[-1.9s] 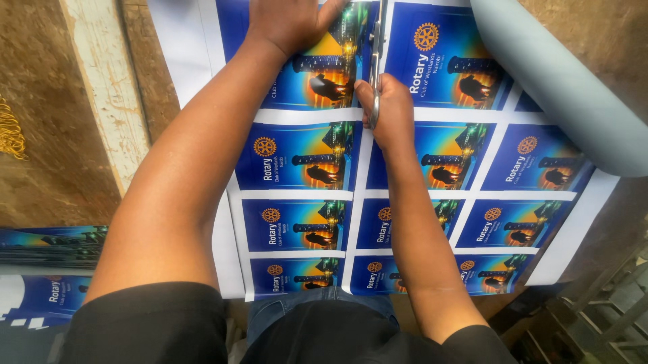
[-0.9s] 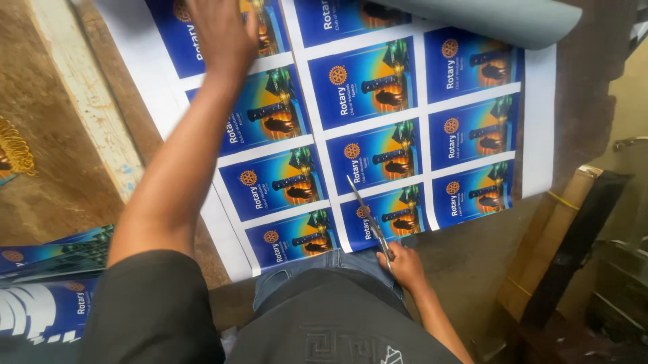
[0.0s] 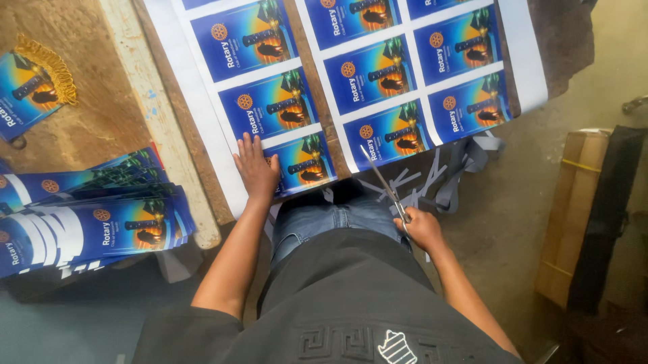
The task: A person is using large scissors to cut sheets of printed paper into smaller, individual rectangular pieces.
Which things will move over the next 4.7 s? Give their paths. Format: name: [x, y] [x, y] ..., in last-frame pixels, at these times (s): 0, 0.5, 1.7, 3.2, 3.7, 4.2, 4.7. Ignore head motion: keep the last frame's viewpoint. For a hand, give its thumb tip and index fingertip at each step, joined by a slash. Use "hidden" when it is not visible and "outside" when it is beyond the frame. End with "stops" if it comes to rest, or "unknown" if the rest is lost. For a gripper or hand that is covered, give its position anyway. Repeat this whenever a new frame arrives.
large metal scissors: [391, 193] [443, 186] [434, 128] [427, 114] [426, 109] [424, 102] [422, 90]
printed Rotary paper strip: [258, 86] [250, 112] stops
printed Rotary paper strip: [370, 76] [370, 76] [345, 106] [350, 107] stops
left hand: [276, 157]/[256, 138] [357, 180]/[354, 179] [412, 130]/[411, 135] [411, 121]/[413, 124] [414, 118]/[417, 120] stops
right hand: [394, 221]/[406, 224] [433, 211]/[434, 216] [429, 145]/[434, 155] [420, 130]/[426, 135] [420, 124]/[423, 127] [422, 117]/[422, 124] [417, 103]/[417, 111]

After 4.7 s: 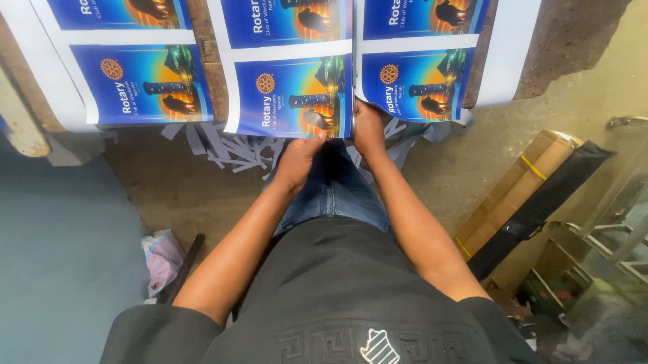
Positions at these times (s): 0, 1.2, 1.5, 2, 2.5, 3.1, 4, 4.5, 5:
large metal scissors: [355, 93] [354, 67] [353, 64] [383, 108] [356, 29] [359, 1] [356, 7] outside outside
printed Rotary paper strip: [290, 66] [286, 59] [288, 59] [275, 46] [281, 35] [289, 38] stops
left hand: [327, 130]/[333, 131] [323, 133]/[329, 133] [322, 134]/[327, 133] [302, 131]/[319, 133] [317, 136]/[328, 145] [329, 131]/[335, 140] [326, 128]/[333, 136] stops
right hand: [343, 109]/[343, 117] [343, 79]/[343, 88] [342, 78]/[344, 90] [387, 135]/[385, 156] [341, 57]/[345, 78] [327, 18]/[340, 45] [332, 33]/[351, 57] [332, 10]/[352, 39] outside/[350, 23]

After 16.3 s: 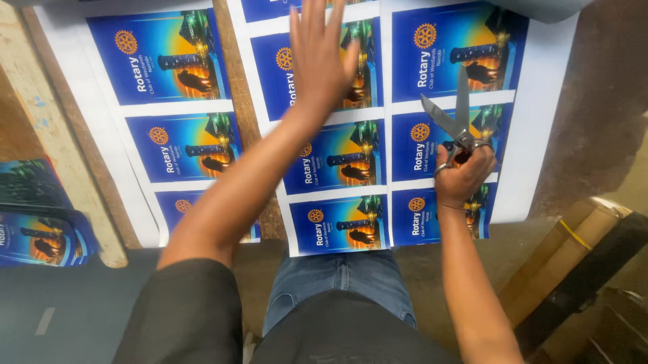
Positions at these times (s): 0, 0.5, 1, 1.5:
large metal scissors: [461, 134] [466, 132] [467, 125] [510, 164]
printed Rotary paper strip: hidden [307, 136] [300, 153] [300, 153]
printed Rotary paper strip with curled end: [451, 121] [453, 128] [460, 132] [444, 168]
right hand: [439, 146]/[474, 143] [445, 148]/[476, 147] [448, 147]/[481, 145] [493, 201]/[518, 192]

